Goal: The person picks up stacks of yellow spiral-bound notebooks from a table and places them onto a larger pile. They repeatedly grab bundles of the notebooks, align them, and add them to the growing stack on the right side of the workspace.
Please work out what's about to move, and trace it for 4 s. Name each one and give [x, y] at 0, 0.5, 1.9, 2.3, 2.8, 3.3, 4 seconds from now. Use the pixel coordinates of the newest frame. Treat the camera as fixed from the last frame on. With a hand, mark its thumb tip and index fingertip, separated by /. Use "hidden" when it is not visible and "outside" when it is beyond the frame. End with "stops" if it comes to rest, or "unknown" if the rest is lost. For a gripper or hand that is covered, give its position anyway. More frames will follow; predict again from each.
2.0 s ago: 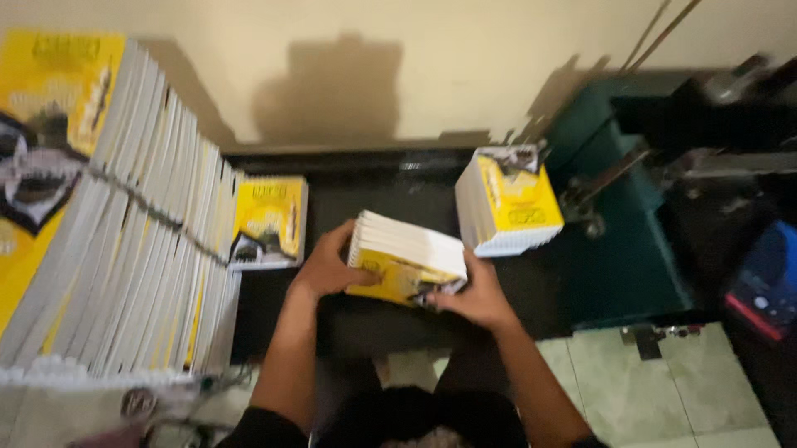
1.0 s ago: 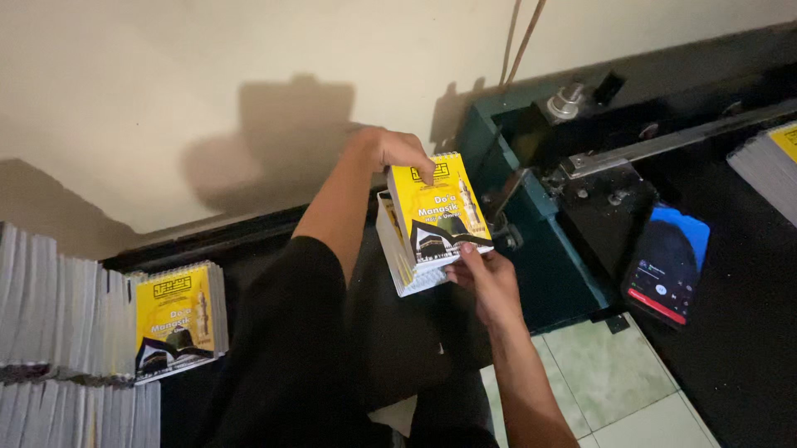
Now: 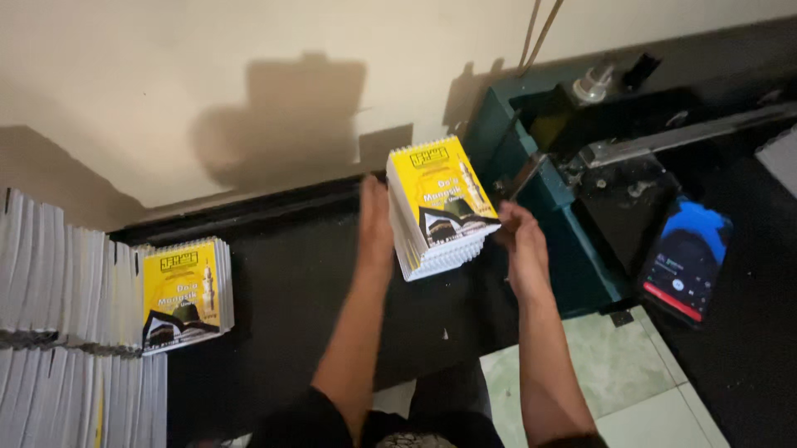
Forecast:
bundle of yellow spiral notebooks: [442, 195] [441, 198] [444, 196] [427, 205] stops
bundle of yellow spiral notebooks: [184, 295] [184, 295] [184, 295] [184, 295] [184, 295] [189, 299] [280, 340]
left hand: [390, 186]/[372, 181] [403, 210]/[396, 202] [389, 215]/[396, 202] [331, 281]/[345, 274] [206, 336]/[198, 337] [179, 320]/[194, 334] [274, 351]/[241, 343]
right hand: [531, 224]/[503, 215] [530, 208]/[463, 208] [510, 196]/[454, 188] [522, 238]/[510, 243] [221, 273]/[227, 246] [203, 275]/[233, 256] [291, 332]/[307, 305]

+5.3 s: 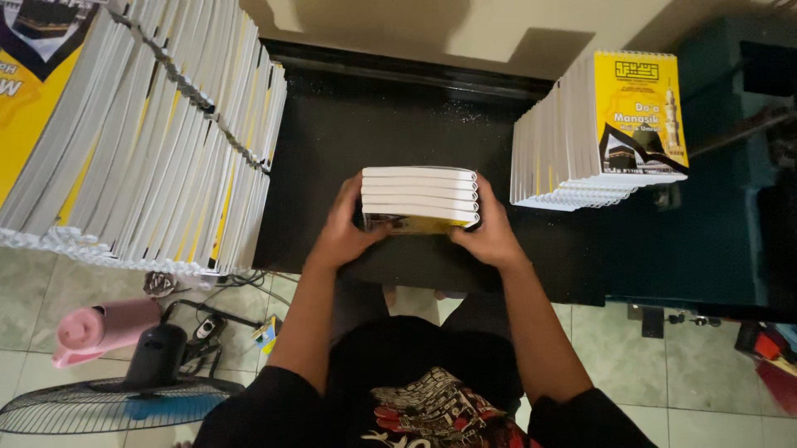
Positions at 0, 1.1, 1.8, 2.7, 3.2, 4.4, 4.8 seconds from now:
bundle of yellow spiral notebooks: [420, 200] [501, 200] [706, 100] [682, 101] [699, 99] [686, 99] [685, 81]
left hand: [394, 236]/[370, 179] [442, 204]/[463, 130] [733, 63]/[697, 55] [700, 79]/[662, 59] [638, 76]/[602, 59] [623, 71]/[595, 56] [539, 131]/[512, 100]
right hand: [456, 242]/[469, 181] [513, 259]/[558, 201] [712, 159]/[678, 171] [714, 152]/[679, 175] outside/[726, 125] outside/[699, 77] [752, 175]/[701, 141]

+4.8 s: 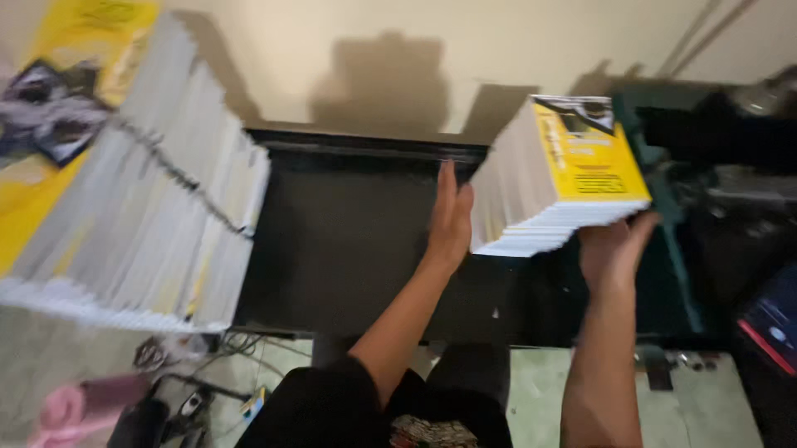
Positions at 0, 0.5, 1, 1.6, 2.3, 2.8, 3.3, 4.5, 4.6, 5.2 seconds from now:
bundle of yellow spiral notebooks: [37, 187] [37, 187] [37, 187] [21, 195] [10, 230] [30, 224] [29, 249] [410, 271] stops
left hand: [464, 193]/[446, 170] [236, 337]/[245, 344] outside [105, 283]/outside [75, 324]/outside outside outside [380, 305]/[362, 238] stops
right hand: [658, 217]/[616, 192] [431, 266]/[428, 276] [71, 152]/[72, 141] [198, 235]/[204, 205] [169, 225]/[161, 174] [166, 170]/[135, 166] [178, 152]/[156, 185] [432, 309]/[452, 252] stops

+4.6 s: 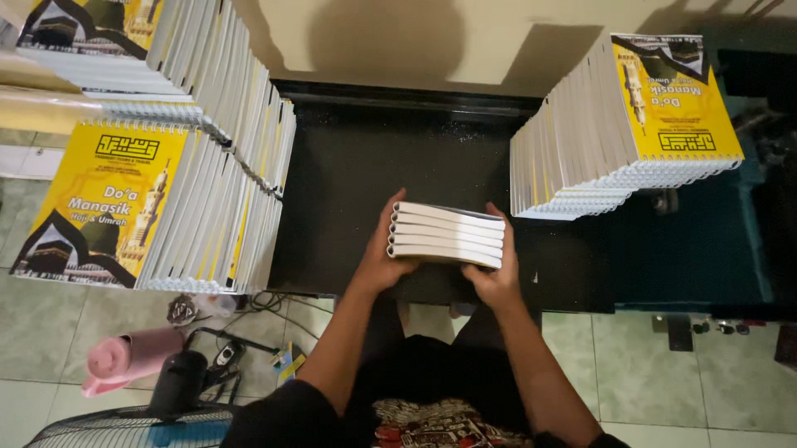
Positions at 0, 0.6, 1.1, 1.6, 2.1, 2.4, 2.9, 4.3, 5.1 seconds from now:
bundle of yellow spiral notebooks: [447, 235] [445, 235] [463, 209] [489, 179] [492, 157] [492, 161] [498, 163] [489, 161] [489, 161]
left hand: [414, 271]/[401, 201] [418, 267]/[397, 197] [434, 222]/[429, 164] [498, 164]/[495, 131] [493, 182]/[467, 153] [490, 178]/[467, 151] [493, 161]/[467, 134] [430, 162]/[428, 152] [48, 271]/[43, 253]
right hand: [467, 274]/[493, 219] [467, 274]/[491, 217] [472, 255]/[492, 235] [486, 201]/[488, 219] [487, 186]/[486, 206] [506, 207]/[496, 219] [649, 204]/[626, 192] [640, 218]/[619, 205] [239, 250]/[224, 188]

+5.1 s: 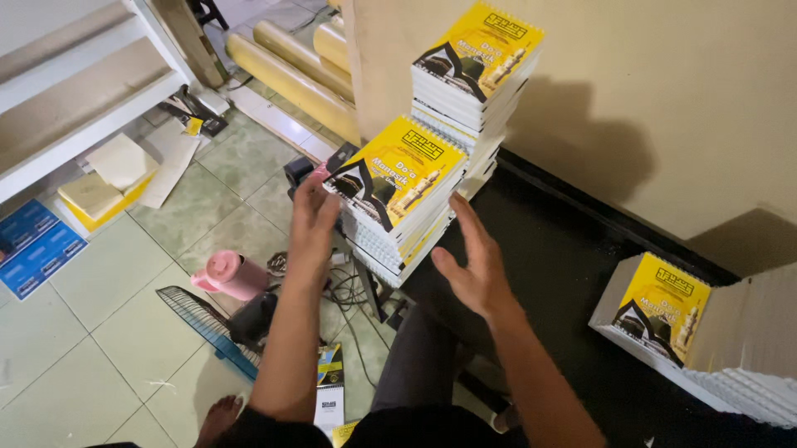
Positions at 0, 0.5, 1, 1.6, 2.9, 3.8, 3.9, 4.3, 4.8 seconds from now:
bundle of yellow spiral notebooks: [396, 174] [392, 170] [381, 175] [377, 171] [518, 345] [560, 352] [561, 355] [557, 357] [574, 359]
left hand: [331, 201]/[319, 186] [378, 182]/[374, 189] [351, 188]/[351, 186] [350, 198]/[348, 217] [470, 349]/[465, 303] [519, 359]/[533, 295] [521, 360]/[540, 301] [515, 365]/[528, 316] [526, 385]/[536, 329]
right hand: [440, 257]/[455, 209] [412, 269]/[438, 204] [413, 274]/[429, 205] [414, 244]/[434, 197] [577, 380]/[562, 335] [558, 395]/[614, 364] [561, 394]/[620, 364] [559, 398]/[609, 363] [599, 416]/[631, 363]

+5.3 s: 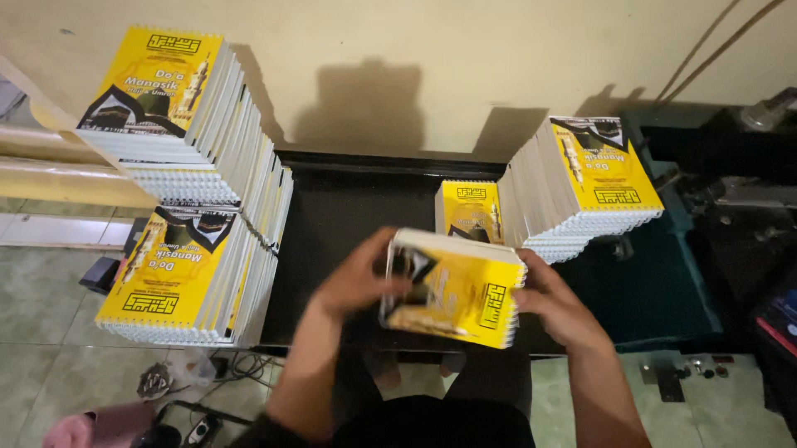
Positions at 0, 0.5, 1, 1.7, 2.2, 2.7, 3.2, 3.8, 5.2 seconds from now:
bundle of yellow spiral notebooks: [452, 289] [486, 219] [492, 204] [492, 192] [487, 199] [485, 203] [485, 204] [473, 208] [473, 208]
left hand: [410, 295]/[409, 246] [480, 193]/[477, 187] [485, 187]/[485, 177] [489, 182]/[492, 164] [445, 163]/[457, 186] [444, 166]/[454, 187] [447, 160]/[460, 188] [389, 293]/[394, 302] [156, 321]/[137, 347]
right hand: [512, 302]/[504, 265] [500, 267]/[490, 261] [502, 250]/[496, 249] [503, 253]/[495, 258] [486, 267]/[485, 267] [485, 266]/[480, 272] [479, 266]/[479, 278] [425, 274]/[429, 293] [263, 249]/[258, 235]

